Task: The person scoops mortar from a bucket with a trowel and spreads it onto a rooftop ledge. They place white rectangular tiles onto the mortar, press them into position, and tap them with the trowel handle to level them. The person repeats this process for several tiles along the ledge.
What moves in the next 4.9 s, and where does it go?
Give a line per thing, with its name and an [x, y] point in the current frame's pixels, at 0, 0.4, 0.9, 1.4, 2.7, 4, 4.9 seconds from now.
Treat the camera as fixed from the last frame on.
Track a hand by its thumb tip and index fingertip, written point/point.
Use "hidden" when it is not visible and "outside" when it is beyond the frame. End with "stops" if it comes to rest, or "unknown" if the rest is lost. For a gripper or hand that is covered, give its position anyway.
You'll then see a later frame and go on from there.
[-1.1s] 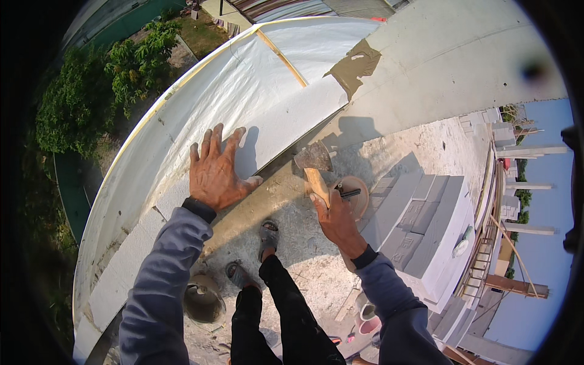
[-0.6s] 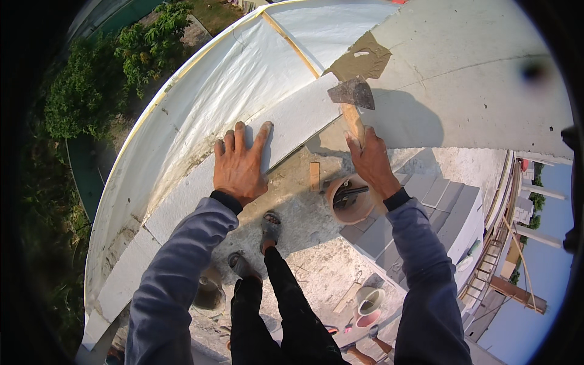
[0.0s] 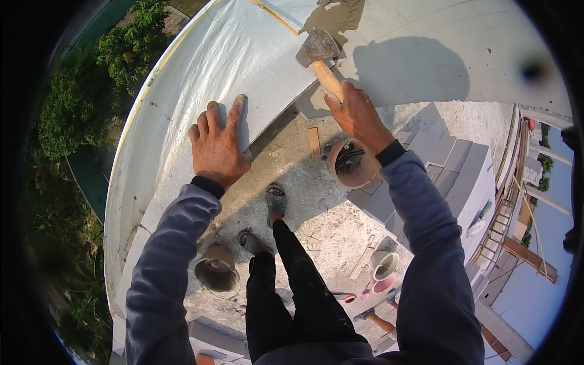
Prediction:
hatchet with wooden handle: [322, 68] [324, 62] [335, 65] [347, 45] [229, 36] [154, 121] [229, 176]
left hand: [238, 155]/[239, 98] [236, 154]/[238, 99] [247, 144]/[227, 91] [269, 106]/[242, 84] [279, 132]/[254, 85] [181, 252]/[139, 236] [187, 238]/[156, 210]
right hand: [328, 98]/[345, 97] [323, 96]/[341, 99] [337, 95]/[354, 99] [339, 83]/[353, 77] [240, 26]/[248, 14] [184, 128]/[187, 108] [240, 199]/[256, 186]

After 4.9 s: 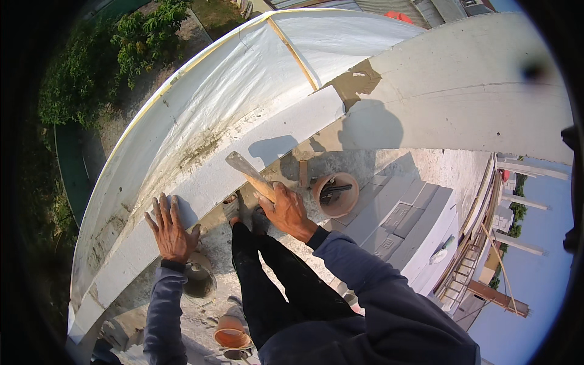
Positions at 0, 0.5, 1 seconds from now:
hatchet with wooden handle: [255, 179] [322, 163] [318, 131]
left hand: [196, 227]/[177, 194] [266, 169]/[268, 129] [262, 168]/[270, 128]
right hand: [261, 198]/[274, 192] [315, 181]/[325, 183] [317, 151]/[329, 152]

